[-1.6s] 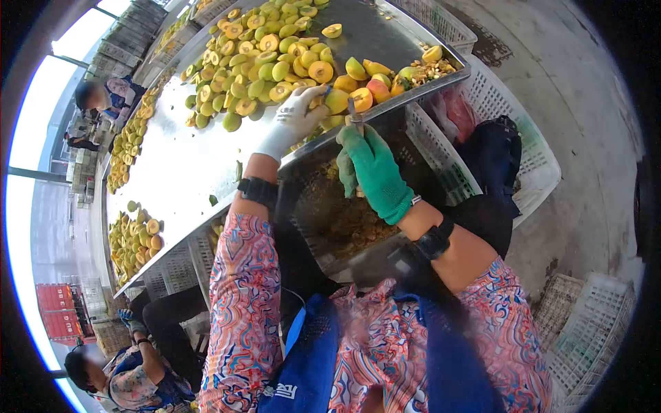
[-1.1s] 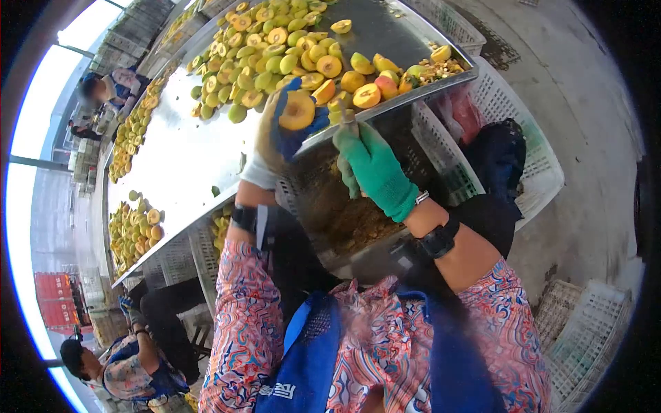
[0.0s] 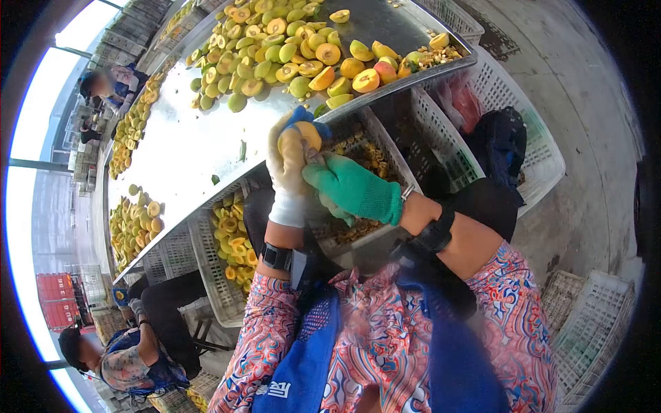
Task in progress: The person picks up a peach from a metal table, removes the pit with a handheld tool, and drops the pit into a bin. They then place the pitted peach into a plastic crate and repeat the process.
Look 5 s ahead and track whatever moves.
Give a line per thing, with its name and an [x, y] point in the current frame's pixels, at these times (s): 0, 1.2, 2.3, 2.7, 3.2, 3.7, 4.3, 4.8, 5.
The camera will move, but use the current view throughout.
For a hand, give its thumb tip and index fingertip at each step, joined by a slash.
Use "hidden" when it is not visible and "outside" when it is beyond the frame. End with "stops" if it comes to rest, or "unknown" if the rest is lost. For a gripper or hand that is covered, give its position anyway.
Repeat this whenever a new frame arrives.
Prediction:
metal pitting tool: [312, 156] [297, 140] [360, 91] [313, 135] [307, 156] [310, 163] [297, 174] [295, 171] [343, 198]
green-skinned peach half: [303, 138] [279, 178] hidden hidden hidden hidden hidden hidden hidden
orange-yellow peach half: [322, 78] [322, 78] [316, 114] [287, 146] [293, 158] [297, 157] [295, 158] [255, 179] hidden
peach pit: hidden hidden hidden [286, 144] [296, 152] hidden hidden [290, 161] [333, 201]
left hand: [287, 130]/[292, 113] [277, 163]/[282, 157] [310, 121]/[312, 88] [276, 140]/[277, 121] [271, 139]/[293, 133] [283, 146]/[287, 133] [283, 150]/[285, 132] [233, 171]/[245, 152] [204, 208]/[199, 198]
right hand: [306, 168]/[312, 183] [303, 155]/[308, 175] [345, 104]/[344, 112] [304, 152]/[309, 151] [308, 173]/[324, 162] [307, 179]/[318, 174] [303, 177]/[311, 201] [302, 180]/[307, 199] [339, 211]/[336, 202]

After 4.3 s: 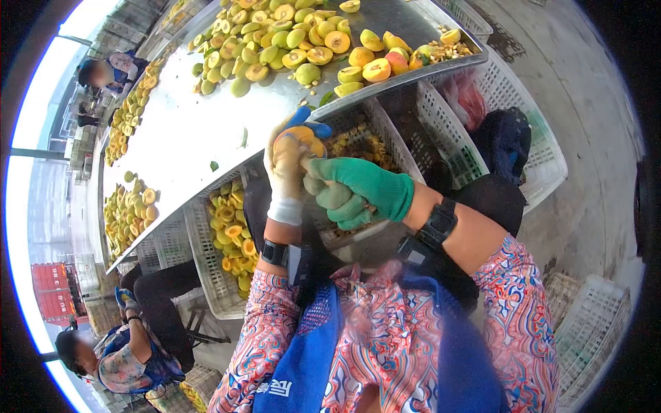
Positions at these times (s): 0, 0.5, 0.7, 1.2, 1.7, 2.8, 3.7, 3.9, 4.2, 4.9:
metal pitting tool: [307, 158] [305, 156] [348, 188] [347, 159] [345, 115] [324, 166] [346, 156] [350, 170] [355, 188] [321, 140]
orange-yellow peach half: [304, 142] [257, 163] hidden hidden hidden hidden hidden hidden hidden hidden
yellow-green peach half: [348, 89] [348, 89] [348, 89] [349, 84] [311, 107] [312, 153] [218, 192] hidden hidden hidden
round green peach half: [308, 73] [308, 73] [308, 73] [308, 73] [308, 73] [308, 73] [308, 73] [308, 73] [308, 73] [296, 131]
peach pit: hidden [300, 144] [338, 191] hidden hidden hidden hidden hidden hidden hidden
left hand: [291, 134]/[294, 116] [237, 154]/[249, 135] [203, 195]/[197, 184] [356, 79]/[330, 75] [307, 98]/[310, 90] [299, 144]/[308, 131] [204, 178]/[211, 169] [208, 179]/[201, 169] [307, 81]/[300, 62] [265, 118]/[300, 106]
right hand: [313, 162]/[322, 188] [313, 165]/[316, 185] [343, 202]/[340, 192] [394, 230]/[395, 227] [342, 138]/[346, 138] [322, 180]/[328, 199] [347, 179]/[351, 169] [382, 225]/[372, 213] [361, 207]/[365, 186] [323, 160]/[336, 148]

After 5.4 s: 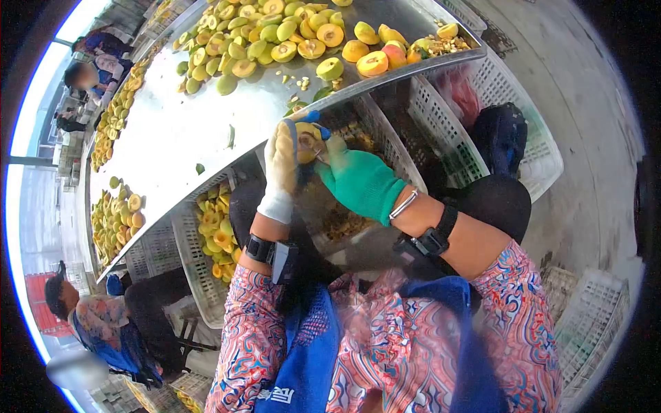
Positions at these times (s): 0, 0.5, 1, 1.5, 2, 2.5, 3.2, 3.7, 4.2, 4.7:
metal pitting tool: [321, 152] [314, 155] [316, 152] [326, 125] [319, 150] [320, 152] [313, 148] [315, 159] [309, 162] [315, 151]
round green peach half: [305, 141] [301, 141] [305, 136] [306, 140] [299, 141] [306, 140] [302, 141] [306, 145] [303, 143] [249, 156]
left hand: [281, 123]/[302, 114] [275, 127]/[295, 121] [285, 122]/[303, 116] [271, 128]/[302, 114] [279, 124]/[293, 115] [296, 127]/[303, 118] [286, 126]/[293, 116] [294, 126]/[298, 118] [285, 127]/[298, 119] [215, 144]/[247, 124]
right hand: [319, 167]/[334, 152] [309, 173]/[321, 157] [313, 170]/[325, 157] [321, 148]/[338, 133] [316, 167]/[328, 157] [316, 169]/[329, 157] [313, 167]/[324, 154] [310, 184]/[313, 171] [305, 181]/[324, 191] [315, 171]/[319, 167]

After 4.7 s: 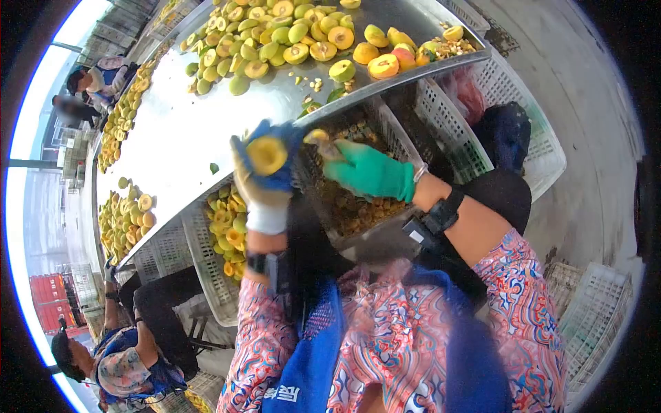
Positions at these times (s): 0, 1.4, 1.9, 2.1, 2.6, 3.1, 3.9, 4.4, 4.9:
metal pitting tool: [328, 150] [399, 89] [354, 136] [350, 142] [357, 153] [347, 163] hidden hidden [364, 206]
orange peach half with red blush: [383, 66] [358, 68] [340, 132] [338, 137] [340, 135] [336, 141] hidden hidden hidden
left hand: [233, 143]/[263, 124] [363, 71]/[364, 58] [321, 109]/[342, 96] [322, 119]/[333, 104] [336, 129]/[333, 109] [315, 131]/[330, 116] [211, 201]/[197, 193] [350, 76]/[339, 57] [466, 81]/[459, 71]
right hand: [329, 169]/[332, 165] [393, 113]/[397, 110] [355, 155]/[370, 140] [353, 162]/[364, 143] [353, 170]/[351, 172] [354, 167]/[358, 196] [378, 211]/[372, 199] [402, 221]/[403, 219] [379, 220]/[367, 212]

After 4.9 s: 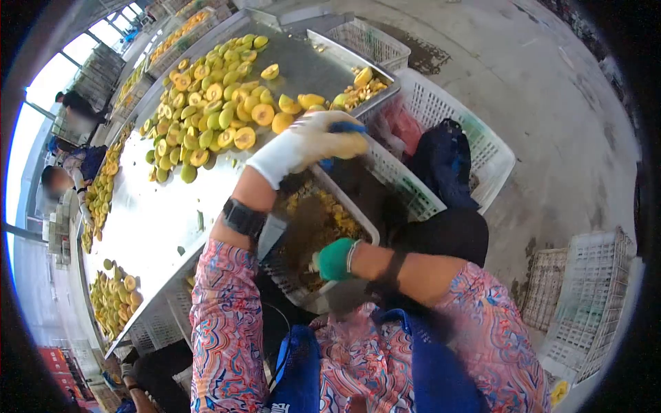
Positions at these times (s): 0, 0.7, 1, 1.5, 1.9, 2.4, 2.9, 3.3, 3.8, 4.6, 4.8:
metal pitting tool: [314, 264] [308, 264] [305, 264] [300, 272] [302, 260] [269, 227] [268, 242] [272, 252] [268, 239] [255, 251] [251, 256]
yellow peach wedge: [362, 76] [368, 70] [332, 88] hidden hidden hidden hidden hidden hidden hidden hidden
large green-yellow peach half: hidden hidden hidden [334, 103] [310, 122] [232, 199] [254, 244] [260, 252] [253, 233] [249, 234] [246, 237]
peach pit: hidden hidden hidden hidden hidden [233, 198] [256, 241] [263, 250] hidden hidden hidden
left hand: [357, 136]/[354, 124] [374, 75]/[362, 68] [328, 96]/[331, 83] [293, 123]/[293, 113] [312, 125]/[313, 109] [204, 190]/[236, 173] [225, 223]/[260, 223] [243, 224]/[265, 228] [242, 228]/[243, 214] [236, 229]/[248, 213] [230, 235]/[252, 216]
right hand: [329, 274]/[318, 269] [326, 278]/[314, 272] [315, 276]/[312, 269] [315, 282]/[305, 276] [313, 270]/[304, 264] [282, 250]/[291, 233] [271, 255]/[277, 235] [281, 265]/[285, 248] [267, 253]/[271, 244] [260, 263]/[273, 268] [259, 267]/[275, 270]

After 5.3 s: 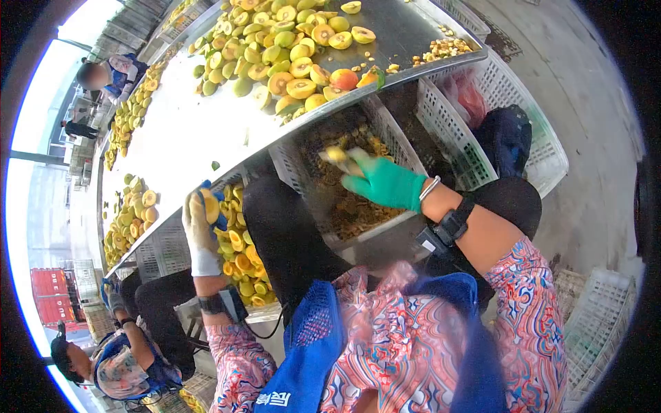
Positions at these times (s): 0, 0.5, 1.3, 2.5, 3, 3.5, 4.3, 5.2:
metal pitting tool: [347, 164] [361, 173] [321, 145] [318, 152] [318, 153] [303, 163] [322, 135] [316, 127]
yellow-orange peach half: [301, 89] [303, 86] [302, 135] [304, 135] [306, 136] [300, 144] hidden hidden
yellow-orange peach half: [280, 83] [280, 83] [280, 83] [280, 83] [280, 83] [280, 83] [283, 82] [296, 142]
left hand: [198, 193]/[205, 184] [304, 84]/[297, 72] [282, 117]/[307, 108] [293, 125]/[303, 112] [295, 124]/[304, 112] [262, 140]/[302, 116] [293, 84]/[276, 70] [276, 120]/[293, 116]
right hand: [355, 188]/[353, 171] [367, 187]/[376, 178] [321, 162]/[332, 150] [310, 165]/[314, 171] [311, 166]/[318, 177] [313, 172]/[320, 191] [326, 152]/[335, 143] [313, 146]/[324, 138]

